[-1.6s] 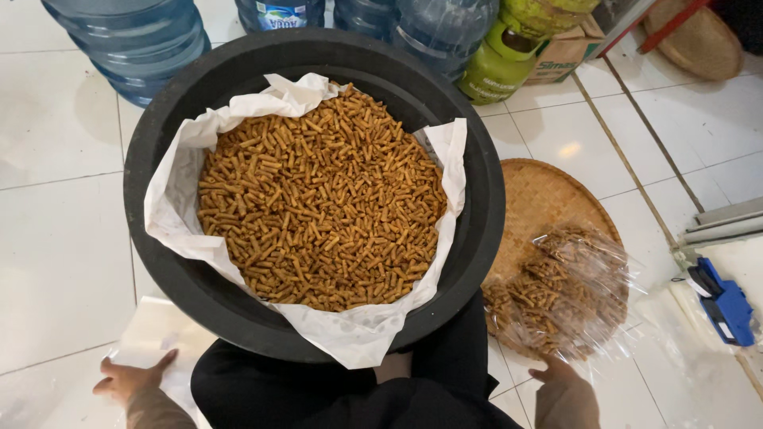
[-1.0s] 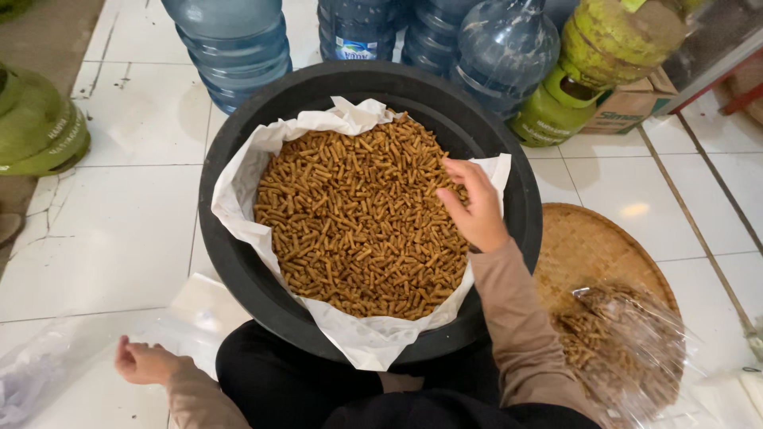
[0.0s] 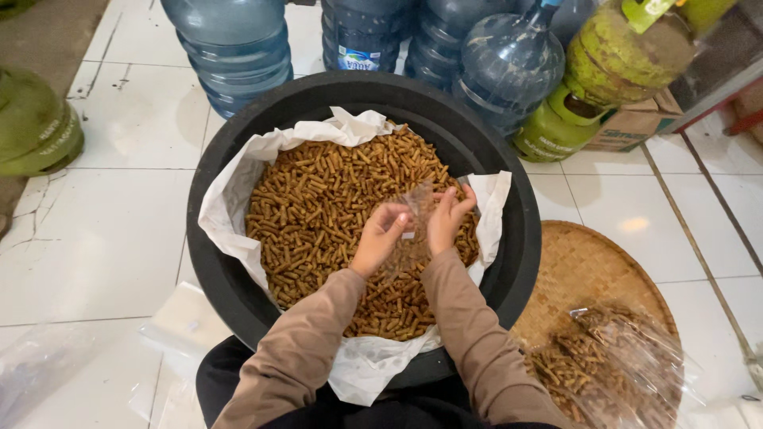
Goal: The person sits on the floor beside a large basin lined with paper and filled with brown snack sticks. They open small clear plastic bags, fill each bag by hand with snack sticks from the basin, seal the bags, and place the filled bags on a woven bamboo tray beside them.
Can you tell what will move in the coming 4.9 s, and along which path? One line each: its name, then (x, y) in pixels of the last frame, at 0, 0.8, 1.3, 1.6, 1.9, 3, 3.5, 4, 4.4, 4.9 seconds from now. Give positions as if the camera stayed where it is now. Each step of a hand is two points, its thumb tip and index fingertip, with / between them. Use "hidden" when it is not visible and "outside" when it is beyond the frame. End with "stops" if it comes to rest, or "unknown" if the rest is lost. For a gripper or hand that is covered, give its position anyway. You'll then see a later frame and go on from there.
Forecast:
small clear plastic bag: (411, 226) (346, 223) (321, 208) (345, 193) (407, 221) (352, 204) (361, 215) (363, 211) (346, 193) (348, 199)
left hand: (402, 217)/(403, 212) (373, 208)/(353, 206) (385, 215)/(372, 209) (371, 210)/(340, 188) (416, 226)/(389, 203) (307, 197)/(321, 198) (316, 207)/(328, 211) (319, 217)/(340, 209) (302, 208)/(324, 197) (303, 212)/(321, 199)
right hand: (453, 189)/(462, 183) (385, 223)/(377, 215) (367, 238)/(361, 226) (360, 237)/(355, 205) (398, 192)/(393, 183) (370, 292)/(365, 263) (426, 191)/(422, 184) (452, 184)/(428, 181) (350, 288)/(362, 249) (386, 231)/(388, 215)

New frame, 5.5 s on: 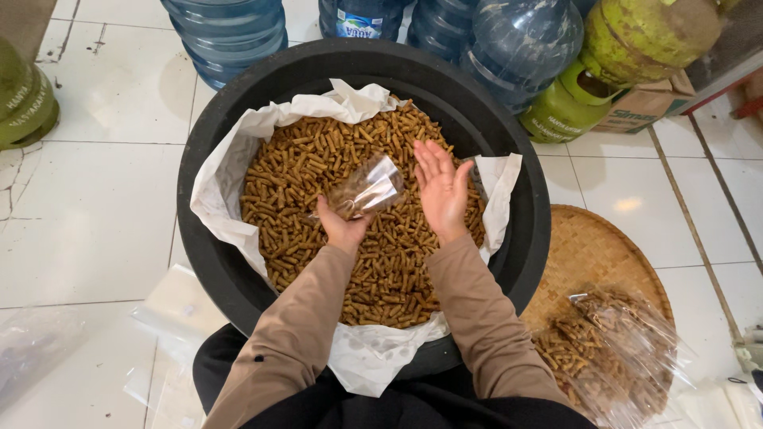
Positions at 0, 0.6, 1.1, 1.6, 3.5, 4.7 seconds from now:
small clear plastic bag: (365, 191) (346, 172) (361, 183) (376, 198) (537, 368) hidden
left hand: (319, 197)/(341, 185) (298, 192)/(323, 176) (309, 195)/(331, 186) (325, 198)/(353, 185) unknown
right hand: (461, 163)/(422, 150) (358, 289)/(342, 259) (417, 185)/(419, 176) (447, 161)/(416, 165) (536, 371)/(546, 346) (377, 197)/(375, 174)

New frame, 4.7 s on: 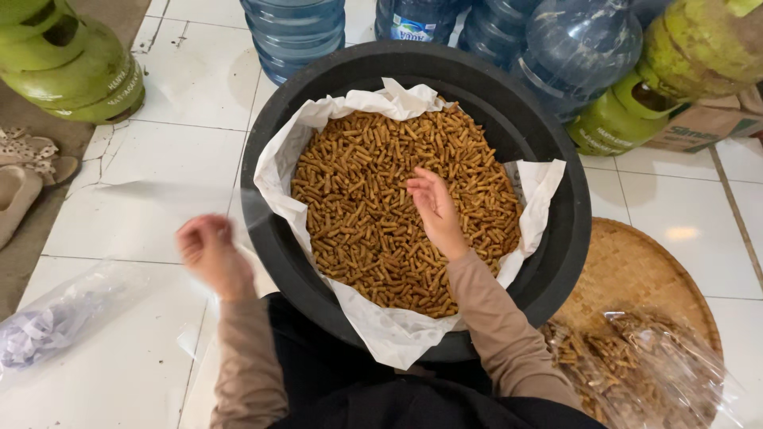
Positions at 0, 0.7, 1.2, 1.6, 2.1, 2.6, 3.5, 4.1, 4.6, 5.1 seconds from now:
small clear plastic bag: (191, 203) (449, 203) (420, 189) (412, 171) (377, 174) (384, 152) (391, 208) (311, 158) (357, 155) (393, 170)
handful of brown snack sticks: hidden hidden hidden hidden hidden hidden hidden hidden (397, 198) (432, 120)
left hand: (210, 227)/(210, 230) (431, 187)/(431, 178) (405, 181)/(400, 187) (391, 176)/(394, 186) (394, 175)/(391, 168) (407, 194)/(411, 161) (379, 158)/(377, 154) (276, 182)/(292, 168) (309, 177)/(325, 175) (344, 177)/(364, 174)
right hand: (418, 189)/(417, 168) (489, 174)/(499, 161) (443, 188)/(450, 174) (441, 189)/(445, 177) (422, 199)/(417, 187) (425, 198)/(416, 184) (385, 217)/(381, 190) (366, 128)/(385, 113) (392, 205)/(391, 194) (461, 108)/(445, 103)

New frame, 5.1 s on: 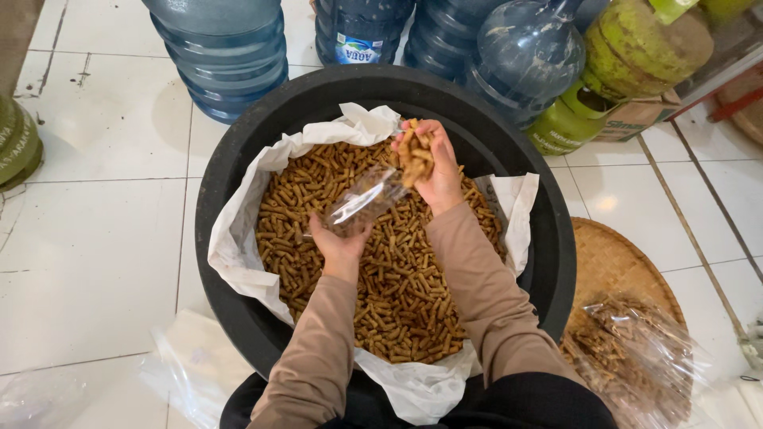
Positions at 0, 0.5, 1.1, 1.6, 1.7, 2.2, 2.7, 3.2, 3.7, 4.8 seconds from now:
small clear plastic bag: (364, 200) (349, 190) (330, 191) (353, 192) (356, 194) (356, 193) (337, 187) (348, 190) (363, 193) (407, 227)
handful of brown snack sticks: hidden hidden hidden (425, 142) (414, 127) hidden hidden hidden hidden hidden
left hand: (312, 216)/(332, 207) (299, 212)/(324, 195) (276, 213)/(306, 192) (299, 214)/(326, 198) (302, 215)/(329, 201) (300, 212)/(323, 195) (285, 211)/(314, 185) (294, 213)/(320, 192) (308, 212)/(331, 196) (397, 222)/(407, 217)
right hand: (444, 139)/(422, 133) (434, 140)/(405, 140) (351, 272)/(345, 251) (438, 140)/(434, 138) (436, 122)/(426, 124) (440, 122)/(411, 164) (360, 220)/(378, 197) (421, 242)/(408, 226) (447, 122)/(420, 137) (421, 280)/(420, 242)

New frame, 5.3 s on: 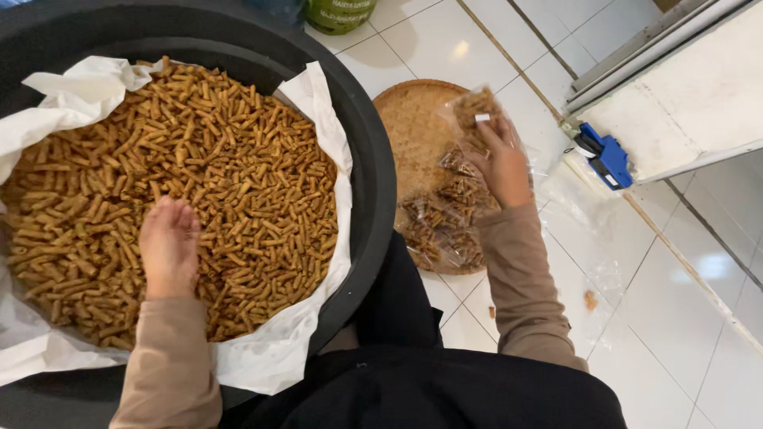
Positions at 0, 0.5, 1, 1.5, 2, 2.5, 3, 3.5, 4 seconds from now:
small clear plastic bag: (479, 125) (460, 185) hidden hidden hidden hidden hidden hidden hidden
small clear plastic bag: hidden hidden hidden hidden outside (74, 392) (167, 299) (261, 212) (205, 198)
left hand: (168, 199)/(172, 191) outside outside (118, 426)/outside outside outside/(50, 396) (122, 328)/(107, 324) (224, 208)/(208, 190) (159, 167)/(165, 178)
right hand: (467, 161)/(476, 127) (449, 181)/(448, 174) (157, 167)/(144, 164) (76, 129)/(68, 124) (281, 160)/(271, 150) (259, 163)/(250, 154) (537, 312)/(545, 315) (501, 191)/(529, 181) (181, 142)/(177, 133)

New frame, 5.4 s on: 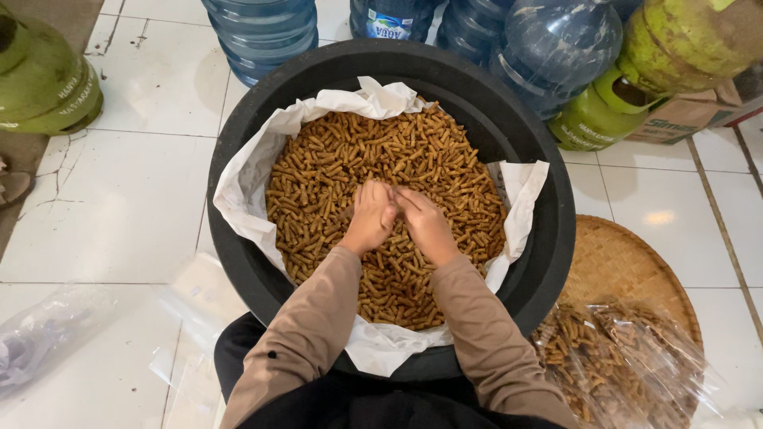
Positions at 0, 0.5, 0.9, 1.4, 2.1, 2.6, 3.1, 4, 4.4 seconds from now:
small clear plastic bag: (376, 205) (379, 164) (383, 175) (325, 164) (351, 171) (399, 188) (378, 182) (369, 176) (379, 177)
handful of brown snack sticks: hidden hidden hidden hidden hidden hidden hidden (411, 210) (456, 147)
left hand: (389, 203)/(389, 194) (385, 194)/(364, 173) (392, 176)/(377, 153) (256, 160)/(260, 149) (303, 177)/(326, 173) (350, 195)/(371, 193) (333, 193)/(356, 182) (321, 189)/(344, 184) (326, 185)/(352, 182)
right hand: (403, 213)/(397, 195) (390, 214)/(386, 183) (369, 157)/(369, 134) (306, 170)/(301, 156) (396, 180)/(399, 173) (463, 133)/(460, 126) (468, 133)/(417, 146) (398, 221)/(403, 204) (472, 134)/(464, 126)

